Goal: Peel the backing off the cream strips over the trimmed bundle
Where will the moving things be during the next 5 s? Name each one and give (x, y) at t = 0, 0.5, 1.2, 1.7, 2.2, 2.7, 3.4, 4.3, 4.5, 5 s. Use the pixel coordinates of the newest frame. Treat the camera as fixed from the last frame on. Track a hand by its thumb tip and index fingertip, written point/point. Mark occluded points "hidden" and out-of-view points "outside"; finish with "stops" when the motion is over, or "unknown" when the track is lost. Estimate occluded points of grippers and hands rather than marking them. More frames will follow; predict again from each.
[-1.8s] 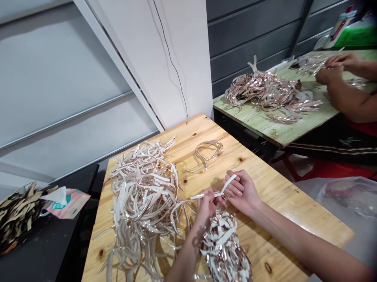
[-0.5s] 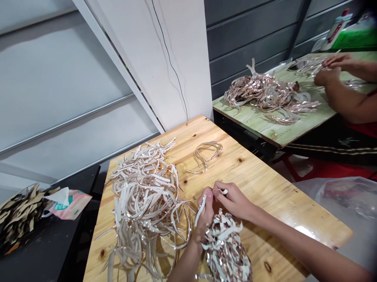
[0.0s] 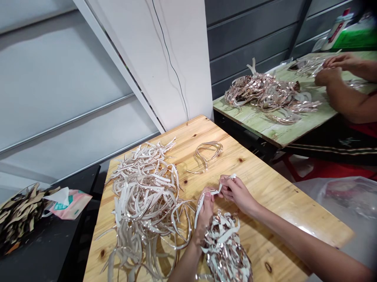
cream strip with rose-gold face: (213, 192) (212, 193) (213, 195) (217, 195) (218, 197) (218, 195) (215, 194) (206, 189) (207, 189) (207, 194)
right hand: (219, 180)/(226, 189) (221, 181)/(227, 193) (221, 178)/(228, 187) (231, 169)/(239, 178) (226, 178)/(232, 189) (230, 172)/(237, 182) (238, 167)/(242, 175) (212, 188)/(215, 198) (212, 189)/(215, 197) (218, 177)/(217, 182)

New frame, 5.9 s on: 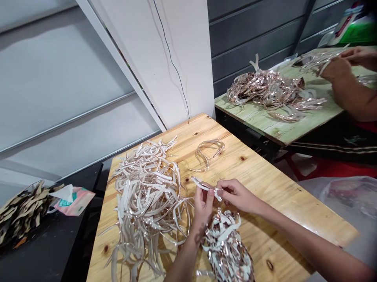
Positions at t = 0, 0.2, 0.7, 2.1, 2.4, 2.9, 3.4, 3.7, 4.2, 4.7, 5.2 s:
cream strip with rose-gold face: (211, 190) (209, 192) (212, 196) (167, 184) (154, 182) (155, 178) (157, 176) (157, 176) hidden hidden hidden
left hand: (211, 190)/(213, 191) (211, 190)/(213, 192) (214, 198)/(216, 195) (169, 182)/(169, 185) (149, 179)/(160, 186) (146, 182)/(157, 193) (150, 180)/(159, 189) (159, 178)/(169, 184) (221, 193)/(227, 202) (227, 203)/(260, 224) (201, 186)/(206, 184)
right hand: (215, 194)/(222, 200) (216, 189)/(220, 197) (217, 191)/(221, 195) (222, 237)/(205, 238) (234, 232)/(211, 241) (218, 223)/(216, 222) (218, 215)/(218, 213) (215, 224)/(206, 225) (224, 210)/(224, 216) (216, 175)/(211, 168) (207, 178)/(210, 178)

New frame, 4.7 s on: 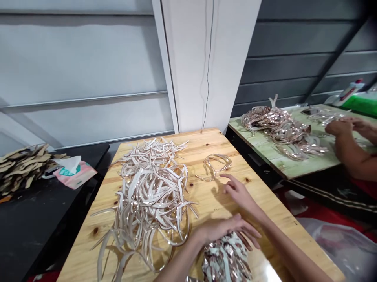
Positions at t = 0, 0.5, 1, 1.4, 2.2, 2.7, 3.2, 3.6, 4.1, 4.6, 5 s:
cream strip with rose-gold face: hidden (215, 178) (216, 186) (214, 186) (213, 197) (215, 198) (218, 199) (217, 199) (224, 204) (217, 192) (220, 203)
left hand: (237, 212)/(264, 239) (210, 191)/(212, 192) (216, 196)/(220, 203) (209, 190)/(216, 196) (217, 193)/(222, 196) (216, 195)/(221, 196) (216, 195)/(223, 199) (216, 195)/(222, 196) (218, 198)/(221, 211) (220, 200)/(218, 206) (223, 203)/(226, 212)
right hand: (223, 186)/(218, 178) (217, 186)/(218, 187) (231, 182)/(234, 180) (229, 184)/(226, 188) (219, 198)/(221, 212) (219, 203)/(212, 211) (219, 202)/(220, 214) (219, 203)/(216, 212) (218, 198)/(216, 204) (221, 206)/(226, 215) (224, 204)/(229, 214)

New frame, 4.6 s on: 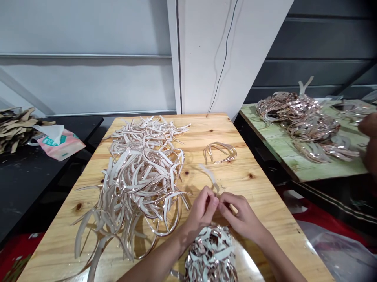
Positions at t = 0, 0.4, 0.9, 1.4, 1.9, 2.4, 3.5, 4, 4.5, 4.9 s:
cream strip with rose-gold face: (216, 188) (217, 201) (215, 196) (212, 199) (213, 197) (214, 199) (212, 195) stops
left hand: (217, 198)/(214, 204) (221, 202)/(222, 213) (218, 200)/(222, 212) (211, 193)/(215, 202) (211, 195)/(214, 203) (212, 192)/(215, 204) (218, 196)/(216, 204) (208, 190)/(210, 204) (207, 190)/(212, 202) (210, 195)/(217, 204)
right hand: (218, 205)/(222, 215) (222, 203)/(226, 216) (219, 208)/(227, 217) (224, 206)/(227, 213) (217, 196)/(220, 209) (219, 198)/(222, 210) (219, 196)/(221, 208) (219, 200)/(221, 212) (227, 196)/(223, 210) (217, 195)/(221, 206)

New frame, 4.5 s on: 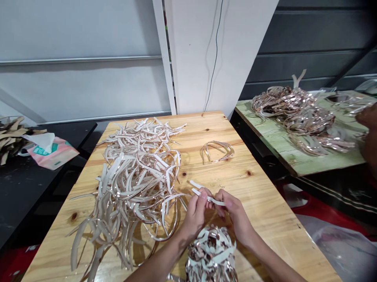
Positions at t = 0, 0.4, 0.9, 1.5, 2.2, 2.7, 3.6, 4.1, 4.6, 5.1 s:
left hand: (204, 191)/(210, 203) (208, 196)/(214, 205) (206, 194)/(214, 202) (202, 187)/(205, 199) (197, 183)/(199, 197) (218, 198)/(218, 206) (204, 186)/(205, 194) (205, 191)/(211, 200) (217, 199)/(215, 198) (209, 193)/(211, 204)
right hand: (224, 197)/(221, 211) (214, 196)/(219, 207) (216, 196)/(217, 208) (217, 197)/(221, 211) (229, 190)/(222, 210) (216, 197)/(222, 210) (221, 210)/(230, 219) (220, 193)/(221, 203) (218, 194)/(219, 205) (216, 198)/(219, 210)

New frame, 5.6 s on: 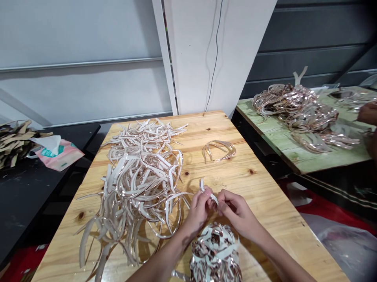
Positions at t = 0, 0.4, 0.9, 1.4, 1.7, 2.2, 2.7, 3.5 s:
left hand: (209, 189)/(211, 203) (209, 187)/(208, 203) (207, 186)/(204, 199) (205, 184)/(201, 198) (196, 188)/(212, 201) (218, 197)/(218, 196) (213, 191)/(218, 197) (210, 189)/(212, 199)
right hand: (218, 202)/(221, 211) (218, 208)/(222, 215) (218, 211)/(226, 221) (221, 227)/(233, 231) (224, 220)/(234, 228) (229, 208)/(239, 222) (226, 217)/(237, 227) (231, 192)/(229, 196)

